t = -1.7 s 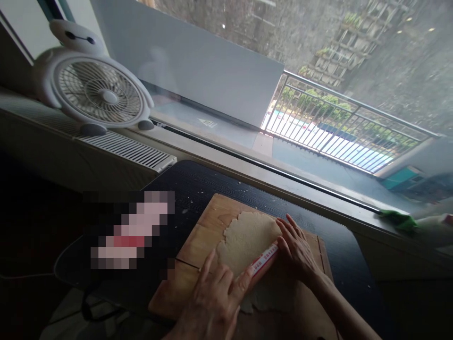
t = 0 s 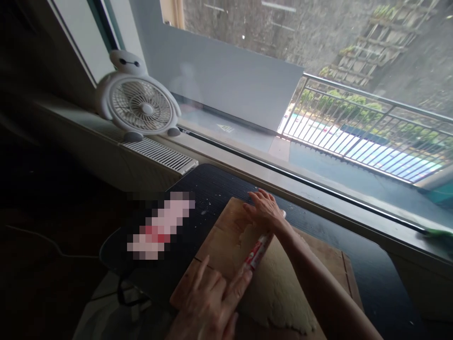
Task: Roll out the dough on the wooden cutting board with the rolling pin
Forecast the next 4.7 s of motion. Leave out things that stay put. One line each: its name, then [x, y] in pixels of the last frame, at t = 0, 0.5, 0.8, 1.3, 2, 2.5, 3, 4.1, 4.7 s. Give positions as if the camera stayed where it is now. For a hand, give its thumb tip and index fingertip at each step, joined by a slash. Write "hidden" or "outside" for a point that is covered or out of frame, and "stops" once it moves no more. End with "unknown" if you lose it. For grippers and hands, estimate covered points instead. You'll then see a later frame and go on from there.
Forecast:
wooden rolling pin with red and white label: [252, 260] [267, 272] [250, 255] [259, 264] [274, 252] [285, 253] [282, 250] [267, 270] [274, 267]
left hand: [233, 311]/[253, 276] [245, 314]/[264, 294] [228, 300]/[245, 264] [241, 307]/[256, 273] [259, 243]/[267, 229] [288, 231]/[282, 224] [295, 214]/[288, 207] [255, 266]/[263, 240] [268, 257]/[270, 233]
right hand: [247, 206]/[249, 194] [276, 224]/[272, 216] [247, 202]/[250, 192] [265, 214]/[265, 207] [305, 298]/[305, 271] [306, 298]/[306, 271] [299, 296]/[299, 273] [304, 298]/[296, 273] [298, 293]/[301, 269]

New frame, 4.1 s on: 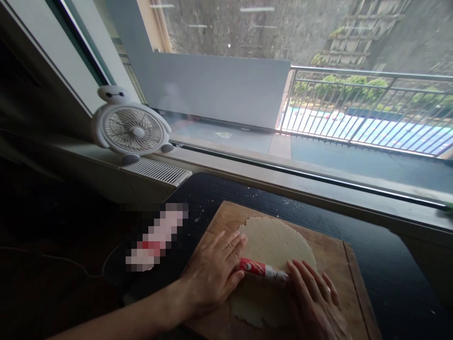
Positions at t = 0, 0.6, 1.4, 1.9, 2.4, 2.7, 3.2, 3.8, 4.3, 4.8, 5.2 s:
wooden rolling pin with red and white label: [258, 269] [266, 265] [262, 279] [262, 271] [264, 259] [254, 289] [257, 279] [264, 271] [260, 271] [252, 285] [261, 270]
left hand: [244, 266]/[251, 239] [257, 255]/[260, 231] [247, 268]/[252, 243] [251, 253]/[254, 235] [261, 238]/[262, 223] [243, 286]/[252, 258] [253, 269]/[259, 248] [265, 252]/[267, 235] [264, 251]/[265, 237] [257, 283]/[262, 261] [266, 251]/[267, 234]
right hand: [299, 294]/[289, 269] [293, 290]/[294, 265] [295, 307]/[296, 283] [296, 295]/[292, 275] [299, 268]/[297, 256] [290, 333]/[294, 297] [291, 303]/[292, 276] [294, 282]/[291, 262] [293, 266]/[291, 250] [287, 309]/[282, 287] [293, 270]/[290, 254]

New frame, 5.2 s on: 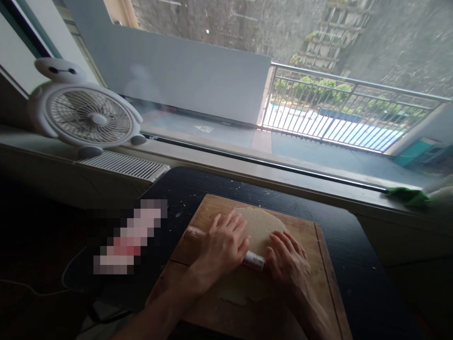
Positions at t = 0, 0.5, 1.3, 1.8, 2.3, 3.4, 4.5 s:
wooden rolling pin with red and white label: [243, 256] [245, 253] [245, 246] [244, 254] [237, 266] [246, 250] [245, 253]
left hand: [248, 238]/[249, 223] [250, 234]/[251, 223] [253, 230]/[253, 219] [251, 239]/[252, 225] [246, 264]/[249, 244] [253, 235]/[253, 222] [253, 239]/[253, 226]
right hand: [272, 251]/[270, 238] [271, 249]/[268, 237] [272, 242]/[269, 231] [270, 254]/[266, 241] [264, 287]/[261, 265] [271, 250]/[266, 241] [268, 255]/[264, 243]

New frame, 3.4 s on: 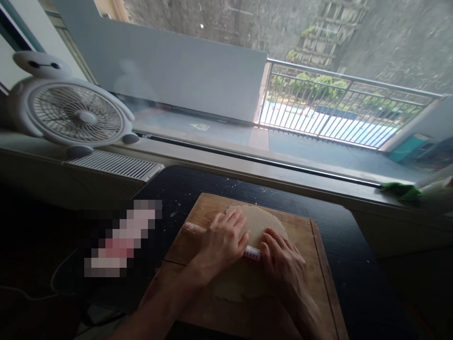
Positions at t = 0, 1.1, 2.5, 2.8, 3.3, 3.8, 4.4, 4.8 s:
wooden rolling pin with red and white label: [241, 248] [241, 252] [242, 245] [234, 264] [242, 250] [232, 262] [234, 257] [227, 264]
left hand: [248, 233]/[249, 220] [248, 237]/[249, 224] [251, 230]/[252, 218] [241, 265]/[243, 240] [247, 237]/[246, 218] [231, 260]/[236, 236] [235, 231]/[237, 216] [232, 238]/[234, 221]
right hand: [267, 248]/[261, 239] [263, 252]/[260, 241] [265, 245]/[261, 235] [261, 286]/[257, 262] [271, 246]/[268, 233] [267, 270]/[263, 252] [261, 278]/[255, 260] [241, 305]/[240, 274]

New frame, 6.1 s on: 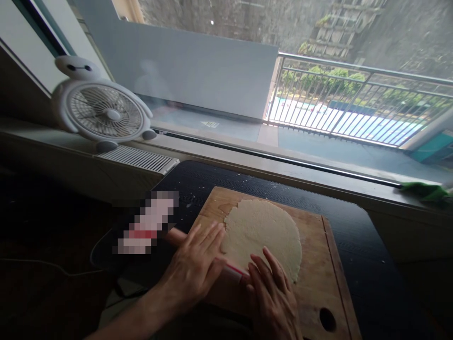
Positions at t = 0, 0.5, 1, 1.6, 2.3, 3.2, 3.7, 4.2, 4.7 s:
wooden rolling pin with red and white label: [223, 263] [238, 248] [243, 248] [236, 250] [233, 248] [281, 258] [282, 257] [297, 245] [301, 233]
left hand: [224, 260]/[230, 232] [257, 239]/[257, 217] [258, 244]/[255, 224] [247, 251]/[243, 228] [237, 252]/[239, 235] [295, 230]/[289, 225] [289, 233]/[290, 233] [311, 223]/[308, 220] [323, 214]/[317, 212]
right hand: [254, 286]/[248, 268] [280, 251]/[276, 255] [271, 218]/[268, 207] [268, 223]/[267, 209] [266, 214]/[266, 204] [316, 302]/[307, 284] [304, 313]/[307, 288] [324, 285]/[324, 265] [334, 273]/[334, 255]

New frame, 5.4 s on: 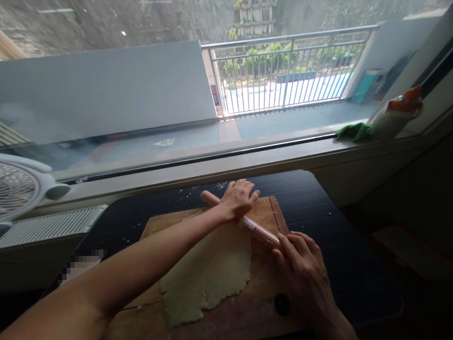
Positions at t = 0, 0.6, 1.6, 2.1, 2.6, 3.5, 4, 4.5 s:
wooden rolling pin with red and white label: [246, 222] [242, 222] [245, 219] [230, 225] [225, 236] [234, 226] [232, 229] [237, 220]
left hand: [258, 194]/[256, 190] [243, 200]/[245, 196] [245, 192]/[245, 188] [219, 200]/[218, 191] [211, 217]/[216, 203] [223, 196]/[225, 190] [217, 210]/[221, 200] [233, 186]/[234, 182]
right hand: [279, 254]/[277, 235] [275, 253]/[272, 234] [265, 249]/[263, 231] [261, 244]/[257, 227] [258, 259]/[252, 238] [261, 249]/[257, 231] [265, 248]/[260, 228] [260, 248]/[257, 229]

